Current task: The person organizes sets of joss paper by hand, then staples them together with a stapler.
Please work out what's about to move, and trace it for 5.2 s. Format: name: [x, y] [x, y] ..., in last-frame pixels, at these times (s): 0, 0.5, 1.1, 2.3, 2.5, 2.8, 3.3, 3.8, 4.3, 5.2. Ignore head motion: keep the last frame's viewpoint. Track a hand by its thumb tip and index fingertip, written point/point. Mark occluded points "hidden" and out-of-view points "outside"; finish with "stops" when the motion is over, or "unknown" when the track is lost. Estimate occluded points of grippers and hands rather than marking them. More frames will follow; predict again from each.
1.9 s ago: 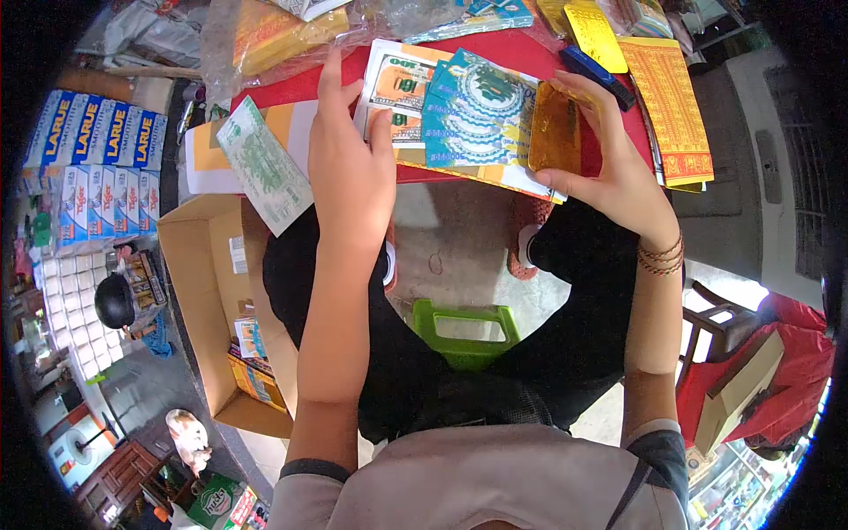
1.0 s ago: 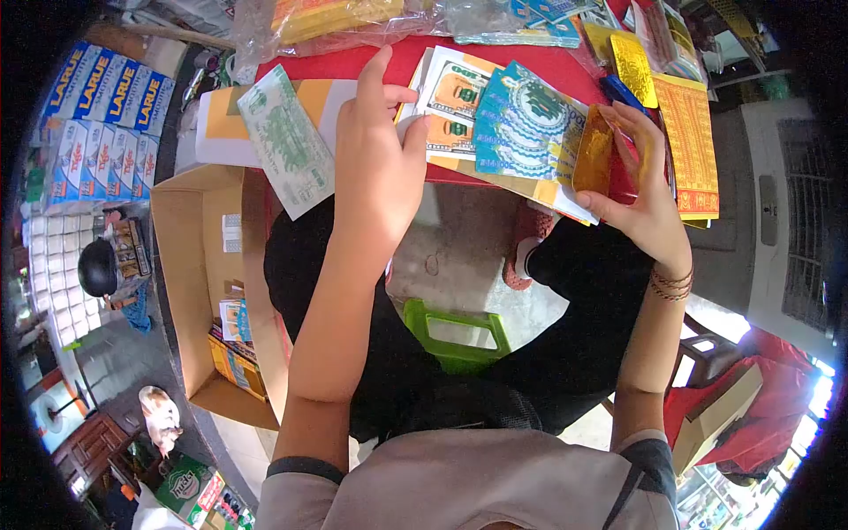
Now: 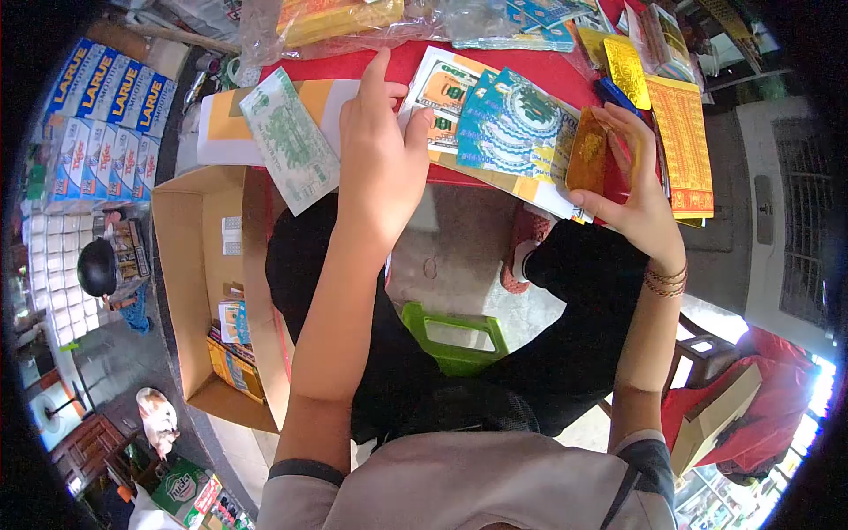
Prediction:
joss paper bundle with blue notes and gold foil: [504, 129] [501, 130] [505, 130] [508, 135] [506, 137] [505, 146] [501, 138] [513, 138] [519, 140] [515, 149]
left hand: [423, 116]/[390, 56] [423, 120]/[393, 58] [457, 161]/[413, 68] [462, 174]/[423, 70] [466, 173]/[429, 66] [466, 171]/[420, 61] [472, 173]/[438, 65] [466, 177]/[432, 70] [525, 215]/[564, 152] [565, 184]/[578, 173]
right hand: [573, 195]/[610, 108] [571, 195]/[608, 109] [571, 193]/[609, 110] [574, 191]/[612, 109] [579, 193]/[616, 108] [603, 185]/[636, 108] [565, 192]/[616, 107] [564, 193]/[588, 131] [591, 174]/[586, 158] [599, 184]/[594, 163]

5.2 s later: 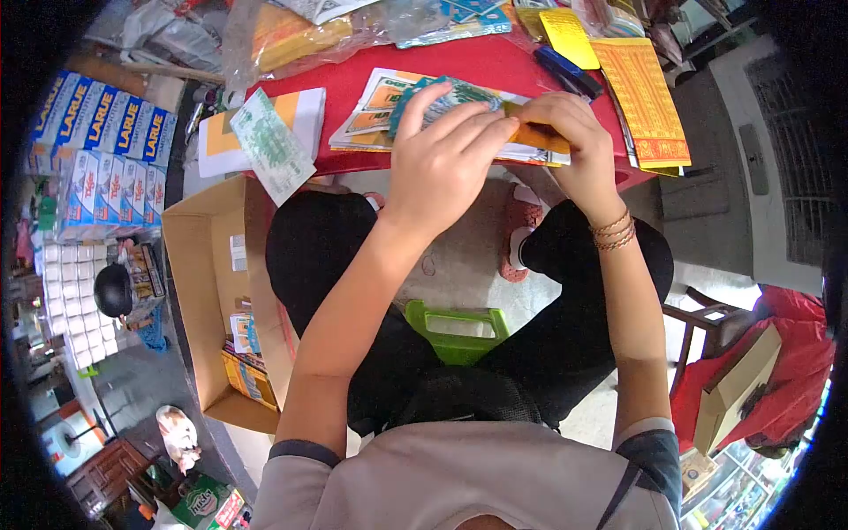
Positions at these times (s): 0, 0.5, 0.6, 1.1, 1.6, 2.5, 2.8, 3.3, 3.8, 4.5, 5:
joss paper bundle with blue notes and gold foil: [448, 117] [528, 58] [523, 51] [551, 37] [567, 71] [560, 100] [556, 21] [437, 74] [433, 90] [406, 61] [380, 57]
blue and black stapler: [568, 73] [568, 73] [568, 73] [568, 73] [568, 73] [568, 73] [568, 73] [568, 73] [568, 73] [561, 63] [641, 79]
left hand: [497, 136]/[507, 123] [383, 88]/[326, 25] [439, 113]/[388, 32] [468, 119]/[468, 49] [519, 203]/[534, 188] [377, 84]/[325, 27] [300, 123]/[369, 183] [397, 86]/[432, 63] [450, 118]/[442, 85] [451, 117]/[425, 82] [432, 111]/[405, 76]
right hand: [542, 137]/[527, 115] [592, 88]/[598, 77] [598, 85]/[603, 70] [602, 71]/[603, 45] [609, 90]/[608, 73] [586, 87]/[582, 80] [610, 60]/[623, 51] [523, 117]/[519, 87] [502, 137]/[480, 119] [555, 63]/[573, 42] [654, 72]/[638, 60]

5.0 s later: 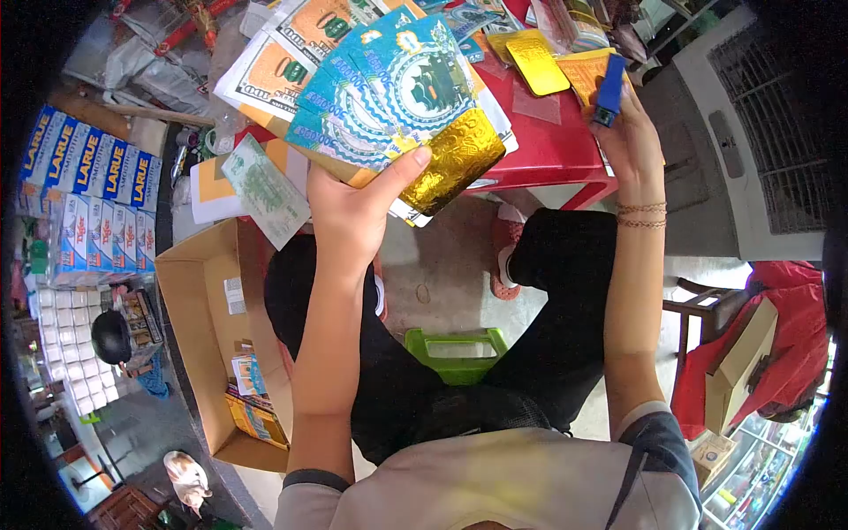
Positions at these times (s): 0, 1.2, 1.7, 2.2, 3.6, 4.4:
joss paper bundle with blue notes and gold foil: [371, 103] [341, 105] [385, 109] [403, 114] stops
blue and black stapler: [610, 90] [460, 191] [458, 171] [479, 173] [467, 176] [465, 179]
left hand: [423, 152]/[395, 120] [364, 127]/[324, 94] [417, 133]/[391, 102] [445, 152]/[429, 126] [447, 157]/[439, 137] [447, 162]/[437, 139]
right hand: [621, 84]/[605, 73] [498, 184]/[449, 181] [480, 197]/[466, 178] [477, 197]/[468, 150] [473, 202]/[469, 149] [470, 204]/[468, 152]

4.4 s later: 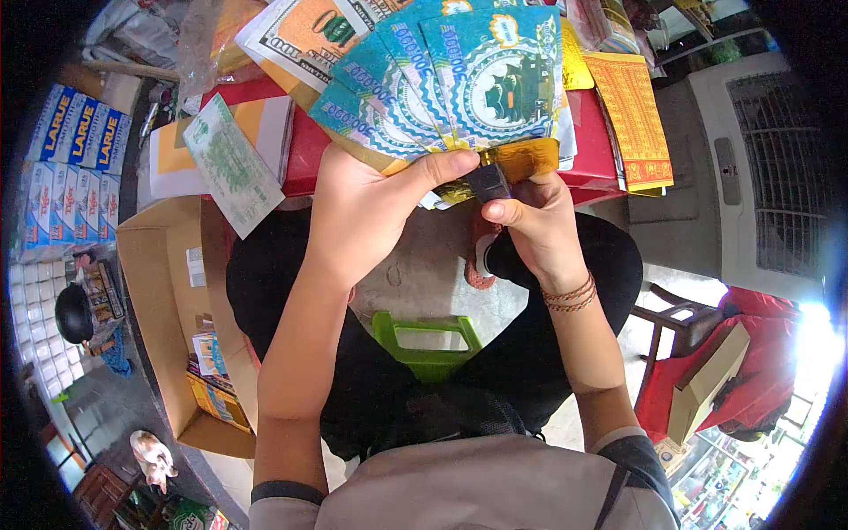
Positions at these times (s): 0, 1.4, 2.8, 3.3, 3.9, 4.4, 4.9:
joss paper bundle with blue notes and gold foil: [427, 87] [424, 32] [475, 101] [422, 88] [397, 183] [486, 203] [480, 200]
blue and black stapler: [489, 185] [481, 157] [628, 172] [626, 180] [624, 171] [632, 195] [632, 207]
left hand: [468, 159]/[457, 127] [429, 95]/[403, 47] [475, 168]/[458, 125] [439, 183]/[426, 140] [387, 170]/[408, 160] [471, 249]/[500, 261] [477, 282]/[485, 293]
right hand: [481, 210]/[484, 145] [476, 184]/[472, 129] [547, 175]/[572, 128] [552, 173]/[569, 130] [614, 139]/[570, 118] [598, 186]/[566, 158] [563, 226]/[552, 153]

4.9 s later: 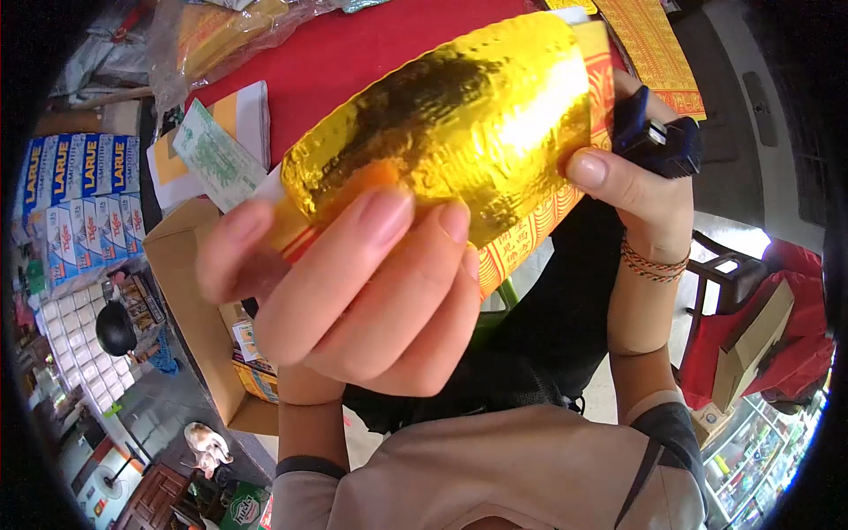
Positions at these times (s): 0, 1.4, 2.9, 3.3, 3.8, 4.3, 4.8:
joss paper bundle with blue notes and gold foil: [444, 146] [456, 114] [445, 119] [483, 258] [466, 324] [443, 374] [429, 374]
blue and black stapler: [655, 135] [672, 156] [656, 129] [728, 175] [693, 421] [617, 465] [628, 453]
left hand: [447, 249]/[450, 263] [395, 168]/[382, 104] [409, 170]/[386, 92] [424, 352]/[432, 339] [473, 394]/[491, 422] [488, 423]/[493, 466] [488, 419]/[493, 462]
right hand: [563, 165]/[547, 80] [593, 152]/[625, 74] [574, 124]/[599, 46] [793, 260]/[718, 162] [647, 521]/[716, 452] [573, 496]/[607, 529] [583, 496]/[617, 514]

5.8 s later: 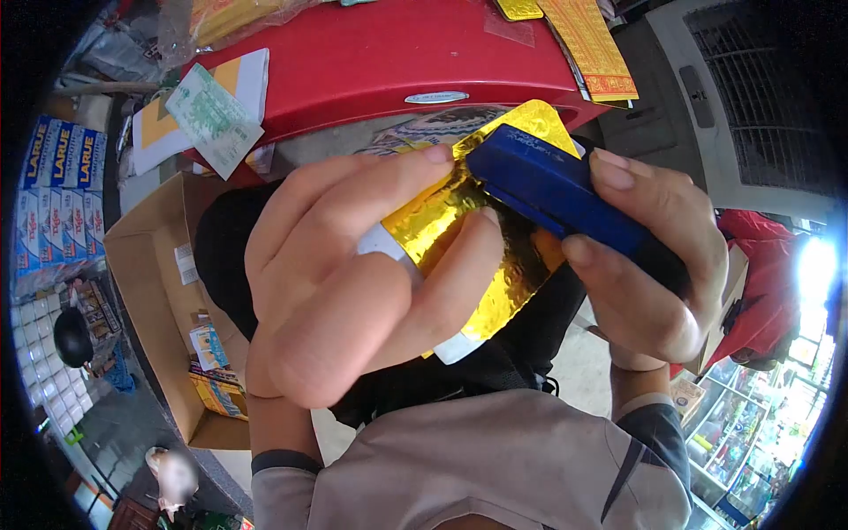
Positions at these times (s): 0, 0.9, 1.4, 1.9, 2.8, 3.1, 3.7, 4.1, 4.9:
joss paper bundle with blue notes and gold foil: [457, 212] [430, 97] [358, 30] [401, 16] [465, 49] [460, 35] [436, 43] [403, 52] [421, 48]
blue and black stapler: [570, 201] [536, 12] [515, 29] hidden hidden hidden hidden hidden hidden
left hand: [450, 220]/[483, 222] [351, 96]/[315, 61] [255, 28]/[268, 13] [224, 47]/[266, 0] [317, 25]/[343, 7] [296, 28]/[339, 20] [357, 48]/[347, 34] [331, 55]/[300, 40] [354, 50]/[344, 29]
right hand: [555, 252]/[576, 251] [528, 20]/[544, 12] [527, 16]/[512, 2] [495, 50]/[490, 21] [570, 25]/[548, 1] [545, 27]/[538, 0] [533, 30]/[525, 7] [496, 43]/[487, 31] [505, 34]/[492, 27]

